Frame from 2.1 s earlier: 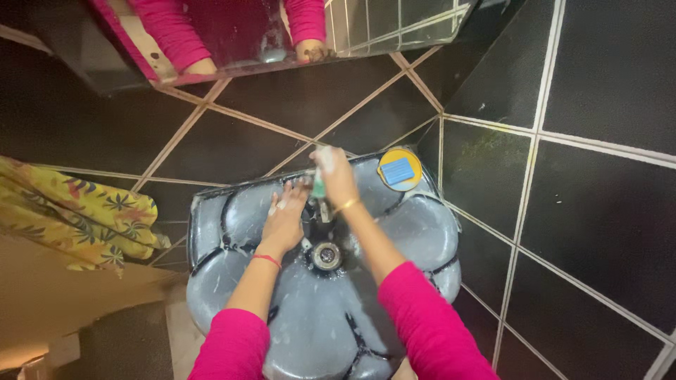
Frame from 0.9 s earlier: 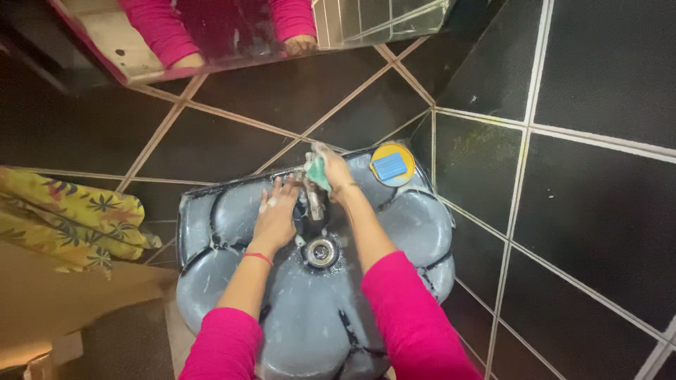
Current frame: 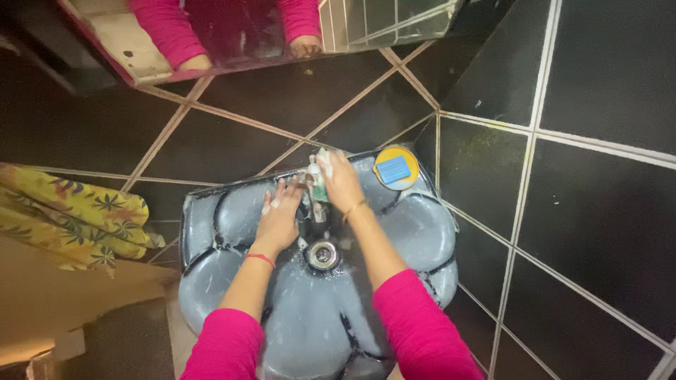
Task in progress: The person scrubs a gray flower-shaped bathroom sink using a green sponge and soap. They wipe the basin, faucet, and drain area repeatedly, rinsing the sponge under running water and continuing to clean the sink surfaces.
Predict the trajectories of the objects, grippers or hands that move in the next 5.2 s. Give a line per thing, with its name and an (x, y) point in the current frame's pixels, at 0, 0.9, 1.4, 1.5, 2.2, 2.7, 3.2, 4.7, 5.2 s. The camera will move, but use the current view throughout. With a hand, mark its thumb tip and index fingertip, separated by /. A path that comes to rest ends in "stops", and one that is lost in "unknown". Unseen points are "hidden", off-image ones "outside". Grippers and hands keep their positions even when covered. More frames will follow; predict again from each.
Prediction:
green scrub sponge: (320, 188) (317, 185) (318, 180) (319, 177) (316, 180) (329, 175) (301, 170) (325, 200) (320, 220)
left hand: (290, 222)/(300, 187) (292, 222)/(300, 187) (290, 223)/(300, 185) (290, 221)/(301, 185) (290, 221)/(300, 185) (292, 223)/(301, 186) (294, 223)/(303, 185) (297, 207)/(302, 197) (312, 208)/(312, 203)
right hand: (320, 162)/(324, 157) (322, 157)/(331, 158) (323, 160)/(325, 160) (320, 162)/(323, 166) (325, 172)/(326, 162) (335, 155)/(339, 151) (304, 151)/(308, 154) (334, 195)/(340, 186) (316, 231)/(325, 221)

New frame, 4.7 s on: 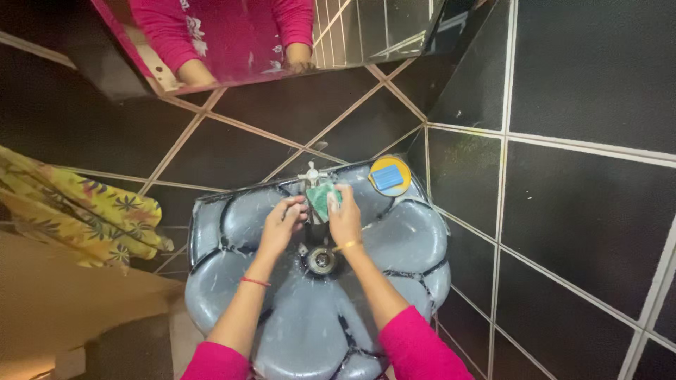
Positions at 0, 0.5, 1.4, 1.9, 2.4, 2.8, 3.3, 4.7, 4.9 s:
green scrub sponge: (322, 199) (318, 218) (310, 163) (305, 170) (305, 169) (302, 170) (285, 193) (302, 214) (293, 212)
left hand: (296, 208)/(301, 200) (310, 207)/(310, 203) (305, 161)/(298, 160) (302, 174)/(300, 175) (297, 168)/(299, 169) (298, 179)/(298, 176) (273, 187)/(280, 187) (302, 205)/(301, 206) (293, 201)/(293, 203)
right hand: (330, 196)/(336, 187) (314, 227)/(322, 217) (306, 210)/(321, 205) (311, 212)/(324, 204) (307, 212)/(324, 206) (311, 215)/(324, 206) (308, 212)/(324, 205) (335, 180)/(334, 181) (334, 171)/(334, 171)

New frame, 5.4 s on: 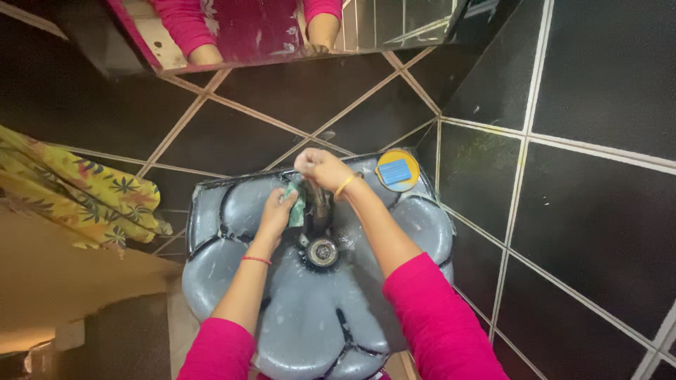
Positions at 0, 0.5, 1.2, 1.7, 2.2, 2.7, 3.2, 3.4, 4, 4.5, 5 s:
green scrub sponge: (296, 205) (292, 207) (295, 208) (304, 205) (300, 205) (300, 207) (302, 216) (298, 218) (296, 229) (283, 237) (278, 246)
thin soapy strand of debris: hidden hidden hidden hidden hidden hidden (333, 190) (346, 197) (343, 149) (307, 148) (228, 176)
left hand: (295, 193)/(295, 195) (292, 196)/(293, 200) (293, 198)/(294, 201) (303, 194)/(304, 196) (299, 195)/(298, 196) (299, 195)/(299, 197) (304, 207)/(302, 207) (296, 207)/(295, 209) (294, 215)/(292, 217) (286, 229)/(280, 228) (282, 237)/(273, 232)
right hand: (298, 165)/(302, 170) (350, 169)/(348, 172) (325, 208)/(324, 208) (350, 160)/(347, 151) (330, 198)/(324, 190) (334, 192)/(335, 181) (329, 192)/(334, 189) (346, 197)/(349, 193) (354, 151)/(356, 147) (322, 145)/(322, 137) (248, 174)/(246, 171)

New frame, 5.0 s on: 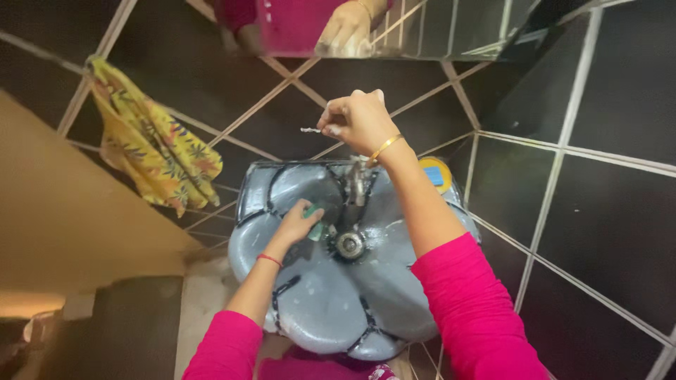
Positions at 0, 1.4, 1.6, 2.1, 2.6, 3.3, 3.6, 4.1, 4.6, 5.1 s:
green scrub sponge: (315, 222) hidden hidden (295, 204) (304, 181) (372, 145) (365, 142) hidden hidden hidden
left hand: (321, 212)/(311, 209) (290, 240)/(286, 224) (289, 240)/(283, 225) (293, 226)/(285, 211) (312, 184)/(301, 181) (374, 153)/(368, 138) (369, 139)/(366, 140) (368, 135)/(366, 141) (371, 147)/(362, 142) (376, 158)/(370, 144)
right hand: (327, 130)/(326, 128) (149, 229)/(152, 225) (159, 231)/(158, 221) (188, 233)/(167, 220) (315, 167)/(309, 149) (357, 173)/(368, 169) (352, 168)/(364, 163) (350, 167)/(363, 159) (342, 170)/(355, 162) (344, 169)/(356, 152)

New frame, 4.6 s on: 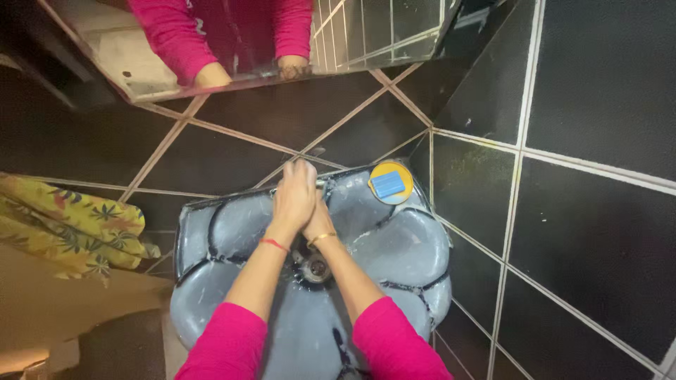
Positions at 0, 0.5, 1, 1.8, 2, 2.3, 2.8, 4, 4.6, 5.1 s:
green scrub sponge: hidden hidden (298, 167) (298, 183) hidden hidden hidden hidden (301, 200) (296, 208)
left hand: (314, 177)/(305, 172) (318, 194)/(310, 178) (303, 174)/(297, 166) (304, 189)/(296, 175) (297, 172)/(296, 174) (296, 168)/(298, 168) (298, 166)/(300, 172) (319, 182)/(316, 176) (291, 185)/(298, 183) (298, 199)/(284, 198)
right hand: (292, 202)/(306, 188) (291, 203)/(303, 179) (301, 197)/(313, 185) (300, 197)/(315, 185) (302, 198)/(316, 185) (302, 199)/(315, 184) (301, 201)/(311, 185) (296, 204)/(310, 182) (292, 209)/(308, 181) (310, 204)/(317, 174)

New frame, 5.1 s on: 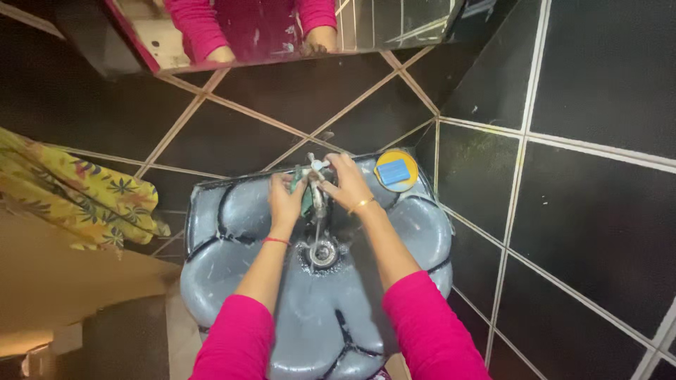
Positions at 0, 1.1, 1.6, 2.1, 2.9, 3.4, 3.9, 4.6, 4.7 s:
green scrub sponge: (302, 189) hidden hidden hidden hidden (315, 177) (310, 179) (316, 185) (313, 186)
left hand: (304, 180)/(290, 179) (302, 155)/(316, 167) (302, 164)/(312, 165) (308, 181)/(309, 171) (300, 168)/(307, 163) (274, 185)/(279, 178) stops
right hand: (317, 183)/(325, 154) (329, 199)/(321, 180) (330, 196)/(323, 176) (338, 191)/(336, 182) (329, 171)/(322, 173) (316, 173)/(318, 155) (299, 182)/(314, 158) (295, 206)/(324, 174) (294, 208)/(325, 173)

